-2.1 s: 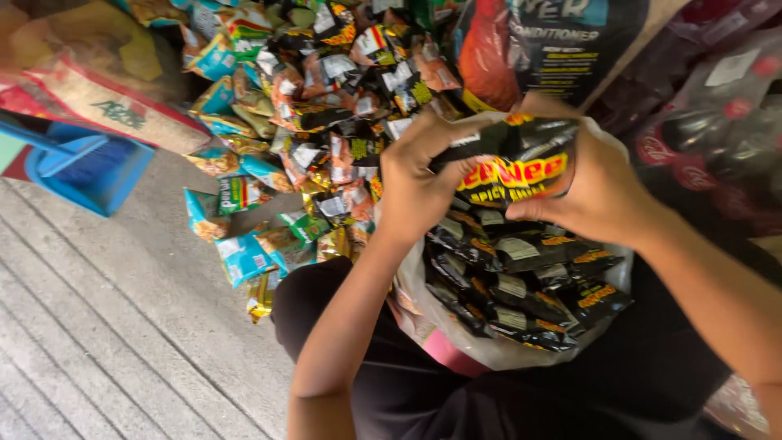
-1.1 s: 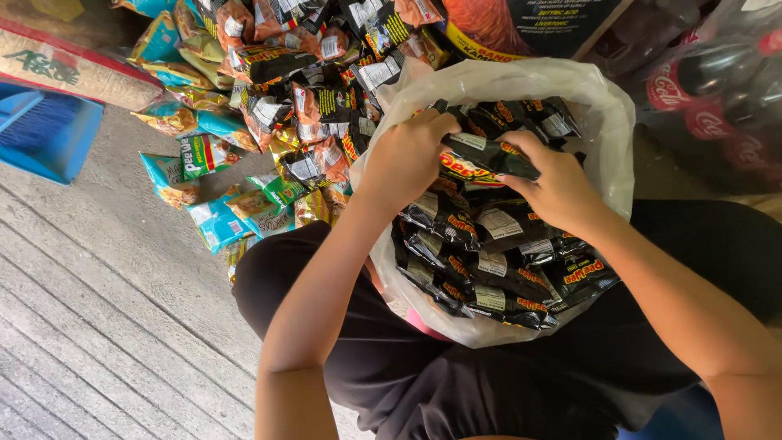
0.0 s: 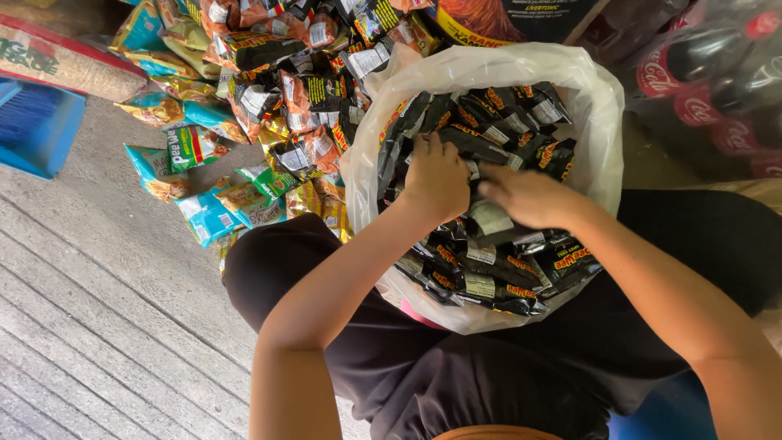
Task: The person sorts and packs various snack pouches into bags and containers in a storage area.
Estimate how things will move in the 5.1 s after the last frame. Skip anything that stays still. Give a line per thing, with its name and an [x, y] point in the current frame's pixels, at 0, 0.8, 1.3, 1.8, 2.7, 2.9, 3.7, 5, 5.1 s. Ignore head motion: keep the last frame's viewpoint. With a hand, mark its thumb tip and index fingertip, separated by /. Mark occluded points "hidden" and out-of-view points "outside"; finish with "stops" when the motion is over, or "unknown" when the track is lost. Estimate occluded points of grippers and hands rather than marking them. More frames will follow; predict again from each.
black Pee Wee snack pouch: [477, 153] [466, 147] [419, 158] hidden hidden hidden hidden hidden hidden
black and orange Pee Wee snack pouches: [313, 100] [313, 100] [305, 90] [301, 85] [414, 52] [545, 106] [504, 189] [493, 183] [493, 181]
left hand: [461, 181]/[453, 161] [463, 172]/[457, 167] [288, 57]/[288, 50] [316, 126]/[323, 140] [387, 78]/[360, 29] [471, 127]/[462, 87] [501, 203]/[488, 185] [507, 193]/[493, 160] [503, 194]/[489, 160]
right hand: [488, 185]/[488, 168] [478, 176]/[479, 175] [476, 93]/[464, 109] [336, 93]/[344, 88] [438, 99]/[427, 33] [544, 136]/[562, 85] [550, 228]/[522, 189] [501, 177]/[493, 162] [497, 183]/[494, 167]

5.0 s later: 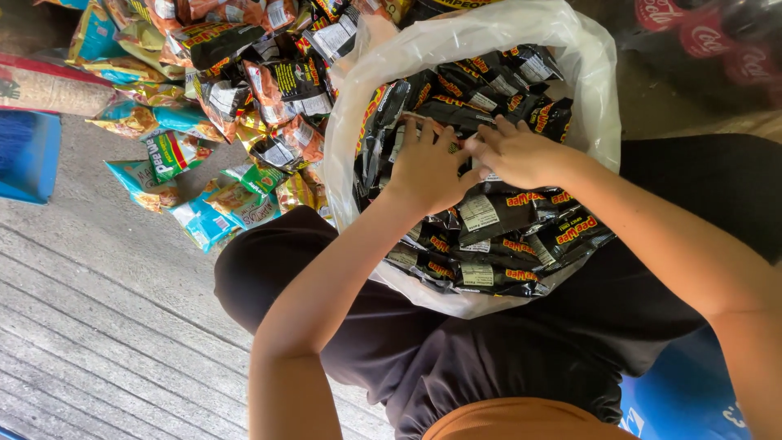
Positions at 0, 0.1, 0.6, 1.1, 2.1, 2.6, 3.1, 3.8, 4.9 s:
black and orange Pee Wee snack pouches: [470, 165] [470, 163] [432, 160] hidden hidden hidden hidden hidden hidden
black and orange Pee Wee snack pouch: [214, 44] [214, 44] [214, 44] [214, 44] [333, 4] [421, 116] [475, 136] [510, 161] [513, 150]
large translucent plastic bag of snacks: [472, 161] [472, 161] [472, 161] [472, 161] [472, 161] [472, 161] [402, 182] [416, 178] [411, 180]
left hand: [484, 175]/[467, 140] [481, 177]/[462, 140] [284, 64]/[312, 53] [181, 133]/[209, 122] [320, 62]/outside [433, 164]/[400, 66] [478, 118]/[444, 107] [532, 140]/[496, 95] [469, 139]/[454, 143]
right hand: [479, 156]/[472, 140] [476, 163]/[473, 146] [440, 99]/[429, 109] [187, 60]/[216, 83] [361, 59]/outside [480, 138]/[471, 62] [511, 101]/[528, 107] [531, 94]/[537, 84] [536, 87]/[549, 88]

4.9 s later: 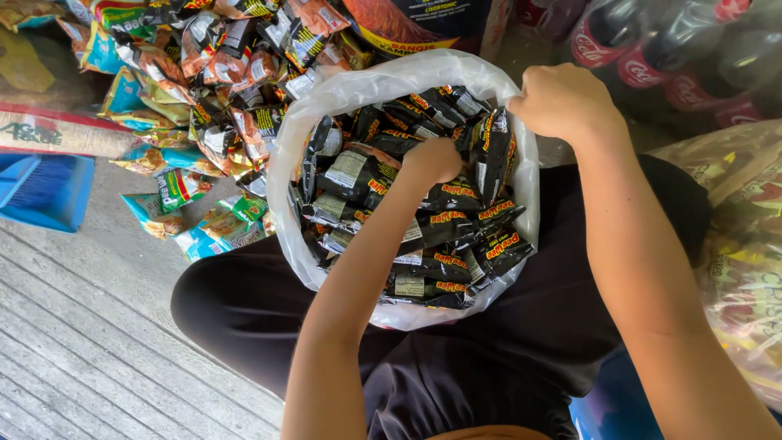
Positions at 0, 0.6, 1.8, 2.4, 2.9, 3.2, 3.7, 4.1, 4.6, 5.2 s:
pair of black and orange snack pouches: hidden hidden [260, 60] [242, 16] outside [227, 135] [425, 232] [465, 210] [489, 187] [485, 218]
large translucent plastic bag of snacks: [403, 189] [403, 197] [395, 240] stops
left hand: [462, 153]/[449, 157] [497, 133]/[484, 121] [218, 87]/[228, 76] [238, 33]/[236, 41] [109, 9]/outside [320, 222]/[220, 134] [446, 264]/[437, 226] [457, 256]/[460, 216] [457, 242]/[458, 204] [153, 119]/[164, 104]
right hand: [518, 103]/[531, 104] [521, 101]/[530, 97] [403, 13]/[397, 7] [243, 2]/outside outside [284, 250]/[272, 50] [467, 258]/[410, 230] [471, 197]/[431, 197] [449, 177]/[450, 156] [318, 126]/[327, 125]

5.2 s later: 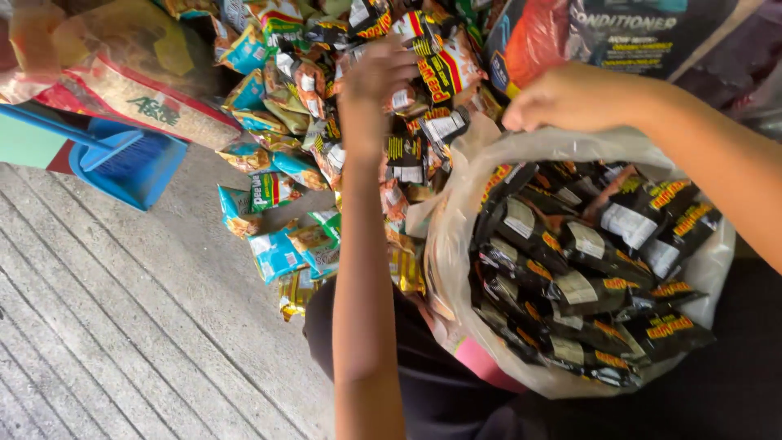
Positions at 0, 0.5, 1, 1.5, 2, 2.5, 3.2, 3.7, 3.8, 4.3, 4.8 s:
black Pee Wee snack pouch: [442, 126] [437, 153] [441, 71] [633, 205] [611, 242] [574, 201] [562, 178] [534, 177] stops
large translucent plastic bag of snacks: [580, 263] [580, 263] [580, 263] [580, 263] [580, 263] [567, 291] [582, 279] [573, 277] [576, 276] [567, 275] [567, 275]
left hand: [389, 73]/[399, 64] [434, 152]/[414, 158] [455, 90]/[418, 47] [572, 249]/[570, 170] [543, 215]/[553, 153] [526, 173]/[527, 167] [533, 190]/[522, 149] [510, 172]/[514, 158] [516, 171]/[518, 158] [556, 239]/[552, 237] [559, 220]/[552, 199]
right hand: [521, 122]/[516, 126] [453, 143]/[458, 128] [477, 111]/[463, 57] [661, 240]/[691, 159] [620, 272]/[644, 231] [559, 219]/[552, 195] [537, 184]/[550, 157] [555, 221]/[563, 204] [542, 224]/[546, 206] [569, 178]/[545, 185] [593, 209]/[571, 193]

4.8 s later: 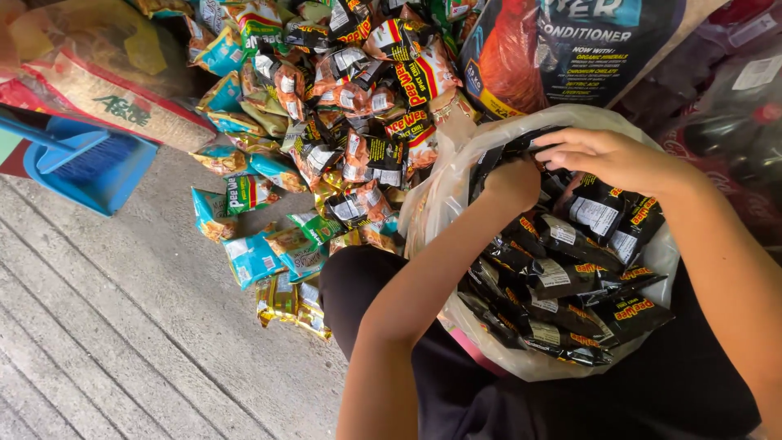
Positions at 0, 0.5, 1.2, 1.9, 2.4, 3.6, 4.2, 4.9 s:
black and orange Pee Wee snack pouch: [357, 205] [357, 205] [340, 176] [246, 49] [653, 182] [559, 163] [565, 156] [561, 153]
left hand: [530, 183]/[523, 164] [566, 207]/[546, 208] [329, 182]/[330, 181] [221, 103]/[230, 81] [628, 193]/[624, 153] [519, 173]/[521, 140] [532, 183]/[527, 149] [531, 159]/[533, 157]
right hand: [557, 158]/[537, 147] [555, 136]/[533, 128] [339, 161]/[342, 136] [313, 90]/[335, 66] [663, 221]/[681, 161] [594, 171]/[597, 152] [581, 139]/[578, 126] [599, 176]/[595, 160]

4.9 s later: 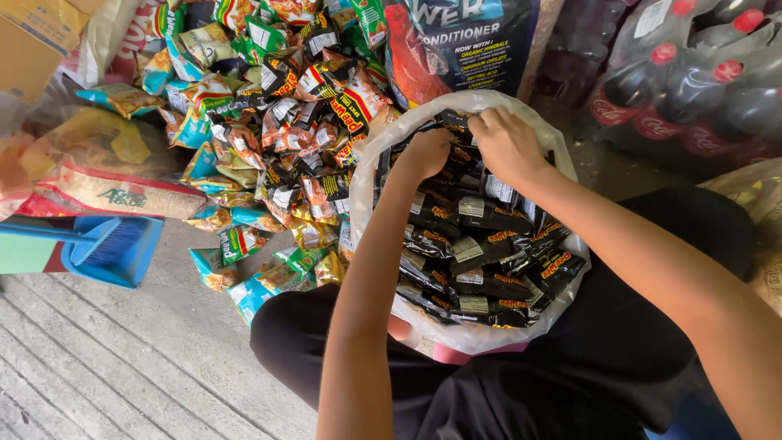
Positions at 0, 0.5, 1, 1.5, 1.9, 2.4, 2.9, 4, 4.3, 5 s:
black and orange Pee Wee snack pouch: [328, 194] [328, 194] [328, 194] [328, 194] [330, 166] [244, 101] [515, 64] [452, 145] [454, 145] hidden
left hand: [448, 142]/[453, 141] [447, 138]/[446, 122] [466, 173]/[469, 165] [262, 160]/[267, 157] [308, 191]/[321, 183] [221, 128]/[237, 106] [448, 160]/[442, 133] [476, 197]/[463, 201] [475, 197]/[461, 202] [386, 145]/[403, 135]
right hand: [488, 139]/[480, 127] [488, 139]/[478, 128] [486, 153]/[476, 134] [310, 139]/[306, 130] [332, 147]/[327, 134] [265, 104]/[261, 62] [507, 102]/[523, 59] [436, 146]/[425, 139] [444, 145]/[435, 132] [386, 115]/[388, 111]

